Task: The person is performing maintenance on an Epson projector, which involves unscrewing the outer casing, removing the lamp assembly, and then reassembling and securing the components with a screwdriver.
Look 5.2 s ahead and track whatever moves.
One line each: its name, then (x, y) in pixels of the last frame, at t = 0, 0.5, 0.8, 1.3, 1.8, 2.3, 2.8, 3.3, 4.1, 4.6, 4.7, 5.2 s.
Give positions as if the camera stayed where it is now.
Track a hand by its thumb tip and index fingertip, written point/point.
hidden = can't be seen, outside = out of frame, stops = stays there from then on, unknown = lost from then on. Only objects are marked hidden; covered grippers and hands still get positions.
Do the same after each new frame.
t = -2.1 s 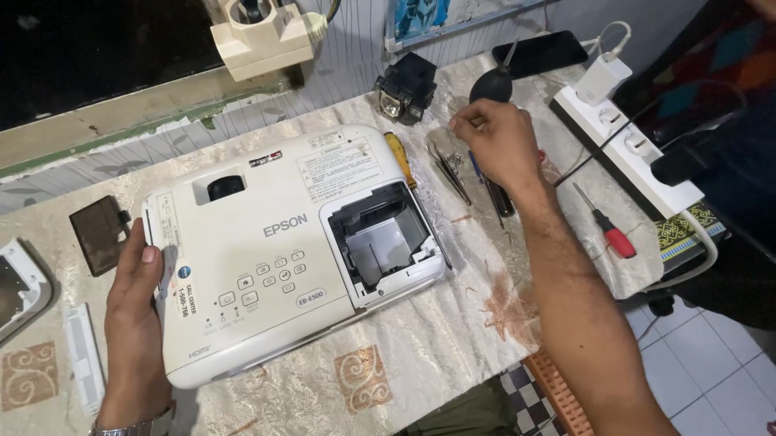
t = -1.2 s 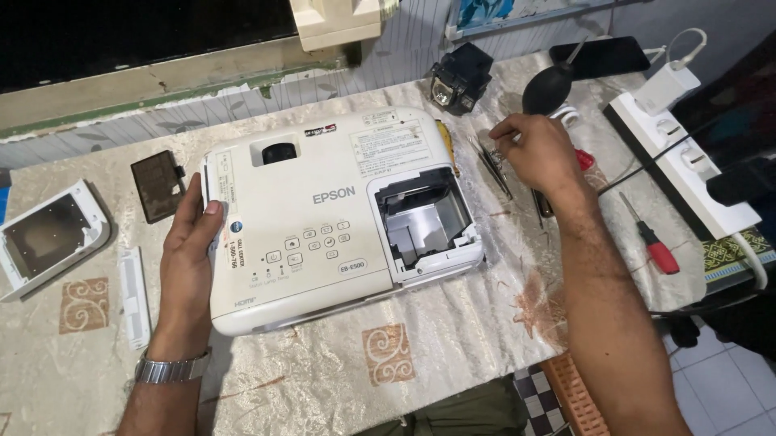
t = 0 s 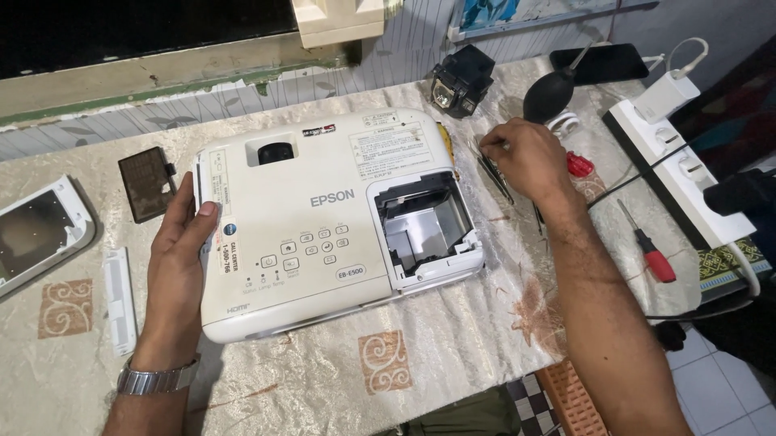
black lamp assembly: (461, 81) (461, 81) (461, 81) (461, 81) (464, 89) (466, 88) (491, 108) (433, 218) (420, 228) stops
right hand: (488, 150)/(483, 146) (488, 151)/(482, 144) (487, 152)/(483, 146) (469, 109)/(487, 65) (473, 102)/(475, 68) (484, 85)/(467, 51) (510, 113)/(486, 58) (463, 219)/(426, 177) (444, 234)/(409, 190) (440, 239)/(407, 192) (440, 240)/(406, 195) (438, 243)/(405, 201)

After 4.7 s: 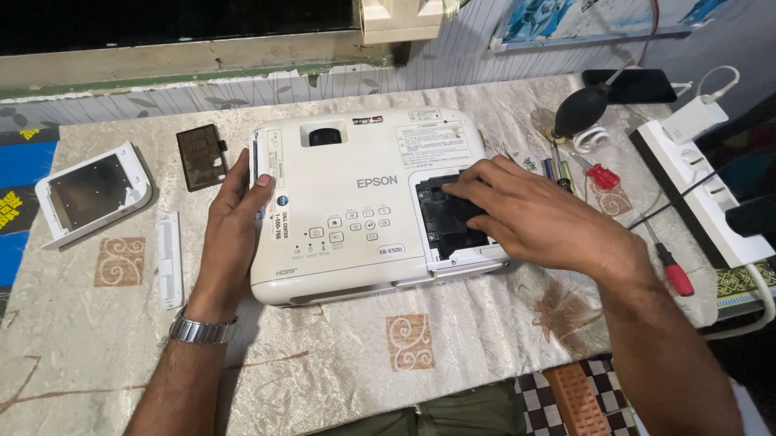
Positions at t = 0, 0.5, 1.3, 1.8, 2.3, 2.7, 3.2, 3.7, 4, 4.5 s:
yellow-handled screwdriver: (484, 142) (484, 142) (484, 142) (484, 142) (484, 142) (480, 155) (611, 61) (448, 99) (447, 99) (440, 106)
left hand: (266, 180)/(251, 147) (269, 181)/(250, 149) (277, 182)/(254, 154) (276, 184)/(255, 156) (277, 184)/(255, 155) (275, 185)/(255, 157) (269, 174)/(240, 141) (427, 190)/(427, 180) (426, 184)/(424, 182) (428, 187)/(424, 186)
right hand: (475, 229)/(446, 185) (472, 233)/(443, 192) (471, 229)/(452, 209) (459, 215)/(456, 207) (478, 195)/(470, 186) (493, 199)/(494, 196) (587, 103)/(584, 102) (438, 150)/(437, 147) stops

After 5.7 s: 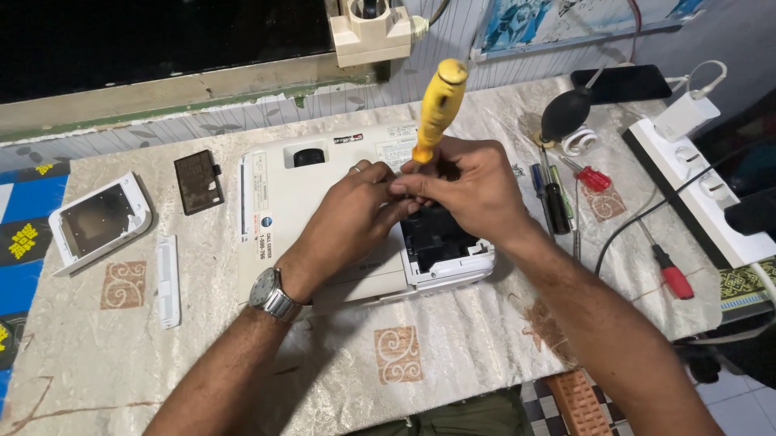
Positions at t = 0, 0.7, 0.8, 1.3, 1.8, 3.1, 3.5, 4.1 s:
yellow-handled screwdriver: (432, 131) (444, 122) (443, 122) (441, 154) (441, 161) (440, 183) (459, 191) (440, 189)
left hand: (415, 206)/(401, 206) (402, 199)/(405, 199) (404, 199)/(405, 197) (412, 241)/(418, 237) (412, 243)/(415, 236) (432, 251)/(432, 243) (395, 257)/(432, 235) (417, 244)/(431, 222)
right hand: (397, 183)/(403, 174) (408, 173)/(414, 167) (407, 171)/(412, 169) (423, 192)/(418, 171) (423, 198)/(415, 175) (408, 223)/(427, 187) (423, 209)/(438, 146) (418, 191)/(428, 135)

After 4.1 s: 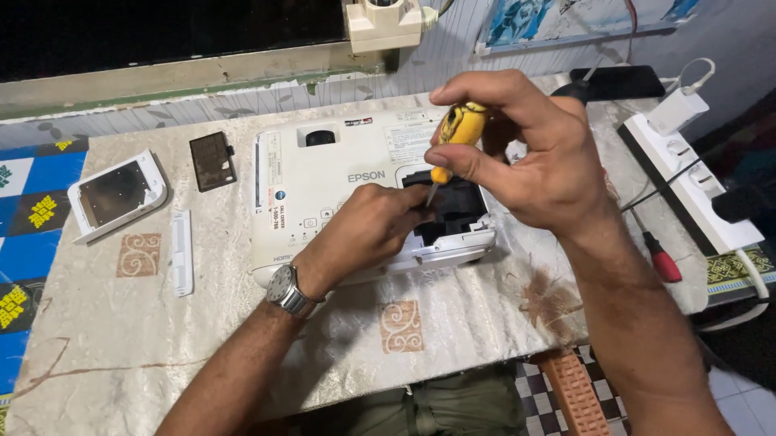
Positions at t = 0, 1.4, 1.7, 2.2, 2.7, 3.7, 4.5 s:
yellow-handled screwdriver: (450, 150) (442, 150) (432, 144) (437, 131) (611, 98) (561, 127) hidden
left hand: (424, 216)/(437, 196) (402, 225)/(434, 206) (423, 213)/(441, 193) (424, 214)/(441, 193) (369, 190)/(372, 153) (254, 178)/(258, 161) (251, 182)/(265, 163)
right hand: (430, 151)/(441, 98) (387, 157)/(405, 131) (414, 148)/(403, 87) (398, 141)/(442, 92) (660, 66)/(698, 73) (574, 119)/(600, 126) (487, 169)/(474, 156)

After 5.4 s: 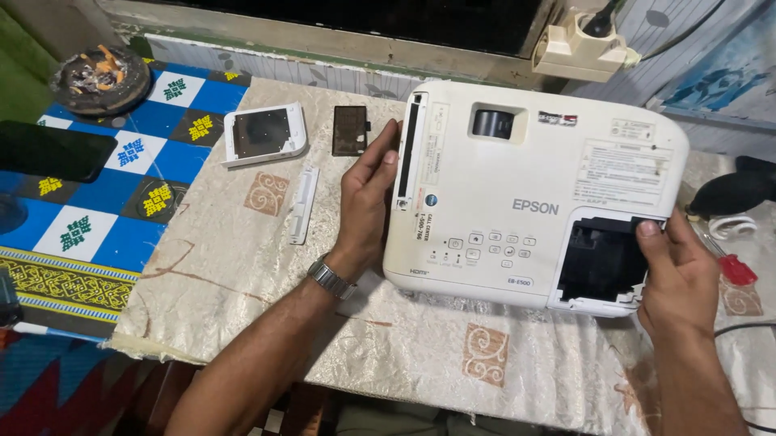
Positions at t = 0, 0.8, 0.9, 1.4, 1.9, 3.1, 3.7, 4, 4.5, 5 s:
white Epson projector: (529, 203) (548, 202) (549, 202) (511, 209) (506, 213) (501, 214) (499, 217) (499, 216) (500, 213) (502, 208)
left hand: (396, 158)/(391, 124) (397, 171)/(390, 119) (397, 172)/(391, 117) (411, 161)/(393, 119) (421, 157)/(405, 135) (416, 153)/(394, 144) (410, 152)/(399, 147) (407, 152)/(393, 146) (403, 156)/(406, 148) (404, 149)/(412, 159)
right hand: (642, 222)/(653, 189) (659, 234)/(680, 188) (661, 233)/(681, 187) (636, 232)/(647, 197) (655, 222)/(623, 200) (644, 218)/(607, 211) (653, 216)/(613, 206) (649, 218)/(615, 206) (643, 222)/(606, 203) (664, 221)/(606, 198)

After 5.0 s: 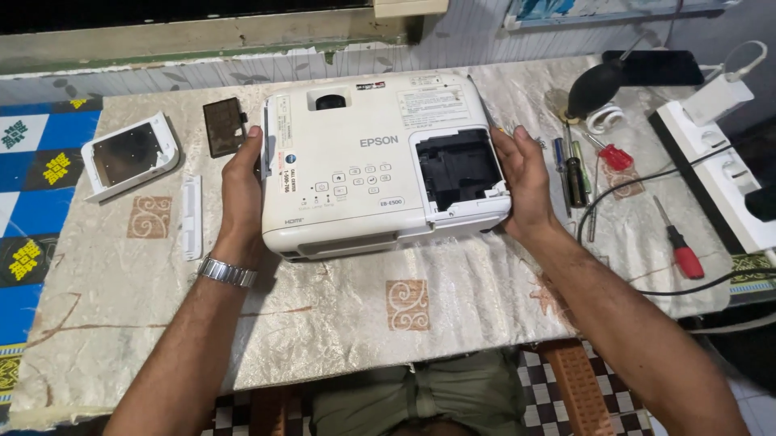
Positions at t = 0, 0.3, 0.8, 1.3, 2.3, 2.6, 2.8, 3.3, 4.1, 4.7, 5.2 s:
yellow-handled screwdriver: (502, 130) (502, 130) (502, 130) (502, 130) (502, 130) (502, 130) (502, 130) (507, 132) (500, 200) (451, 240) (453, 280)
small metal screw: hidden hidden hidden hidden (475, 162) (462, 160) (461, 157) hidden hidden (393, 124) (406, 169)
left hand: (259, 132)/(282, 140) (260, 111)/(280, 116) (263, 111)/(284, 111) (255, 128)/(260, 119) (472, 170)/(480, 155) (458, 166)/(465, 158) (453, 166)/(456, 161) (397, 151)/(405, 160) (393, 122)/(409, 117) (382, 122)/(403, 118) (403, 160)/(415, 160)
right hand: (525, 133)/(479, 126) (519, 124)/(477, 116) (520, 112)/(506, 113) (536, 128)/(539, 123) (482, 156)/(473, 160) (468, 151)/(456, 158) (471, 156)/(463, 159) (508, 132)/(516, 127) (500, 197)/(497, 167) (451, 245)/(444, 220) (449, 290)/(448, 265)

